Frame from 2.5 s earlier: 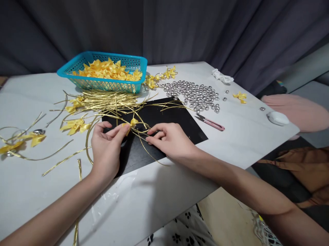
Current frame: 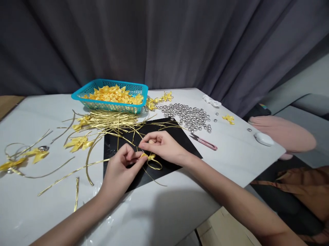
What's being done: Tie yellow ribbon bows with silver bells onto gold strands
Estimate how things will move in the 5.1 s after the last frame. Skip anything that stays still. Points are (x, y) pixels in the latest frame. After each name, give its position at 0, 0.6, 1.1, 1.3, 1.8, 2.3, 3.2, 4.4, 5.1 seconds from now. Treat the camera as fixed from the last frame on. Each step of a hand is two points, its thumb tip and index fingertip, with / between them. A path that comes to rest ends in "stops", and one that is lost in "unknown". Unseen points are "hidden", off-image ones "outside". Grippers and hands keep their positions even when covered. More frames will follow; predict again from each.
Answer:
yellow ribbon bow with silver bell: (149, 157) (144, 152) (141, 149) (140, 149) (139, 149) (140, 151) (149, 162) (142, 146) (140, 147)
gold strand: (152, 167) (147, 159) (143, 162) (142, 162) (141, 162) (141, 164) (152, 171) (142, 163) (141, 164)
left hand: (149, 157)/(129, 160) (143, 151)/(122, 157) (139, 149)/(119, 156) (138, 148)/(118, 156) (137, 149)/(117, 157) (139, 151)/(119, 157) (150, 160)/(129, 160) (143, 149)/(138, 145) (142, 148)/(123, 152)
right hand: (139, 146)/(141, 149) (144, 146)/(145, 147) (148, 158)/(146, 160) (148, 159)/(144, 162) (146, 159)/(143, 160) (147, 163)/(145, 166) (147, 149)/(149, 152) (141, 151)/(145, 155) (139, 152)/(144, 158)

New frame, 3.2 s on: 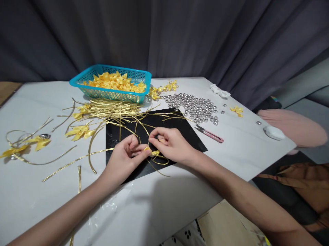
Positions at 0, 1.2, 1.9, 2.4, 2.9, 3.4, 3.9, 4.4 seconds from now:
yellow ribbon bow with silver bell: (152, 152) (145, 136) (143, 137) (141, 140) (148, 144) (142, 140) stops
gold strand: (155, 162) (145, 153) (144, 154) (144, 155) (151, 153) (145, 153) (144, 155) (144, 156)
left hand: (153, 151)/(132, 150) (146, 139)/(141, 135) (145, 138)/(125, 141) (146, 140)/(126, 143) (148, 144)/(128, 145) (145, 140)/(124, 143) stops
right hand: (150, 140)/(152, 143) (144, 141)/(148, 146) (142, 142)/(147, 148) (148, 146)/(147, 148) (152, 134)/(151, 136) (150, 145)/(146, 146) (153, 147)/(144, 142) (153, 146)/(147, 145)

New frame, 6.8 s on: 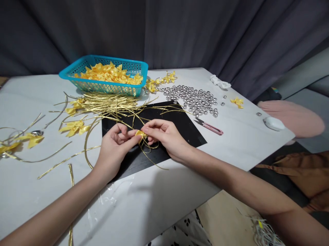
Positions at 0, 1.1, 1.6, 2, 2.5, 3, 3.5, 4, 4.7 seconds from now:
gold strand: (147, 146) (145, 146) (146, 145) (146, 144) (144, 142) (145, 142) (144, 142) (146, 140) (148, 134)
right hand: (140, 130)/(143, 131) (139, 130)/(140, 131) (140, 125)/(142, 128) (141, 115)/(144, 120) (150, 101)/(148, 98) unknown

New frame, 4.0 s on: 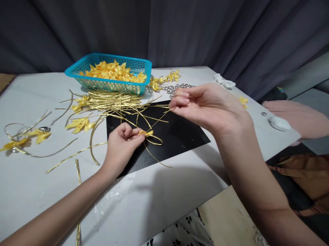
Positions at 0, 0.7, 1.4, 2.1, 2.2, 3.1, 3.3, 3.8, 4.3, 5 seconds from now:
yellow ribbon bow with silver bell: (148, 134) (149, 137) (152, 140) (151, 138) (150, 137) (139, 126) (137, 126) (146, 124) (141, 124) (138, 125)
gold strand: (151, 138) (153, 132) (156, 134) (156, 133) (156, 136) (145, 140) stops
left hand: (146, 136)/(128, 137) (147, 135)/(128, 139) (150, 139)/(133, 142) (151, 137)/(135, 139) (149, 133)/(135, 135) (144, 129)/(139, 128) (145, 130)/(139, 127) (144, 129)/(141, 133) (142, 128)/(139, 134) (140, 129)/(138, 133)
right hand: (177, 95)/(190, 90) (180, 99)/(193, 90) (187, 99)/(199, 89) (184, 97)/(198, 90) (175, 95)/(188, 94) (143, 127)/(145, 129) (141, 125)/(142, 126) (147, 121)/(150, 125) (139, 121)/(146, 123) (142, 125)/(145, 127)

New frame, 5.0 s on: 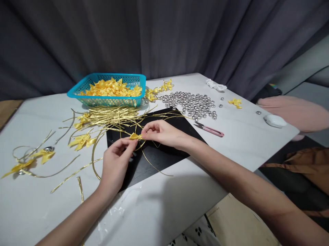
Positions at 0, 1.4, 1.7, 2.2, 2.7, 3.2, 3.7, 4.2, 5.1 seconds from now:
yellow ribbon bow with silver bell: (136, 137) (138, 139) (137, 139) (138, 143) (136, 148) (140, 143) (138, 144) (145, 144) (145, 146)
gold strand: (143, 150) (144, 151) (146, 140) (148, 146) (150, 150) (146, 155) (147, 155) (149, 155) (150, 154)
left hand: (138, 140)/(136, 144) (138, 140)/(133, 141) (136, 138)/(132, 141) (137, 140)/(133, 143) (147, 148)/(144, 145) (144, 141)/(145, 143) (148, 148)/(143, 140) (150, 149)/(143, 147) (150, 151)/(141, 149)
right hand: (139, 137)/(143, 138) (131, 143)/(142, 144) (155, 145)/(160, 142) (147, 139)/(167, 135) (142, 136)/(167, 132) (145, 128)/(165, 129) (146, 133)/(167, 129) (150, 131)/(171, 128) (156, 127)/(175, 124)

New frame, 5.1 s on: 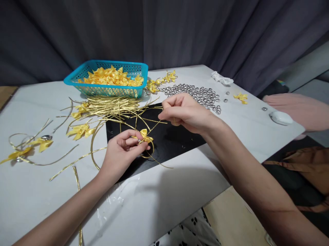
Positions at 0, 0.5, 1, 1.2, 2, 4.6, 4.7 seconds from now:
yellow ribbon bow with silver bell: (145, 137) (141, 133) (139, 132) (140, 133) (138, 131) (140, 135) (140, 135)
left hand: (151, 143)/(141, 140) (145, 136)/(139, 136) (141, 132)/(138, 132) (140, 130)/(135, 134) (145, 134)/(138, 128) unknown
right hand: (158, 118)/(179, 115) (146, 122)/(150, 115) (142, 136)/(147, 135) (145, 135)/(148, 135) (139, 132)/(148, 133) (144, 127)/(147, 129) (142, 131)/(147, 131)

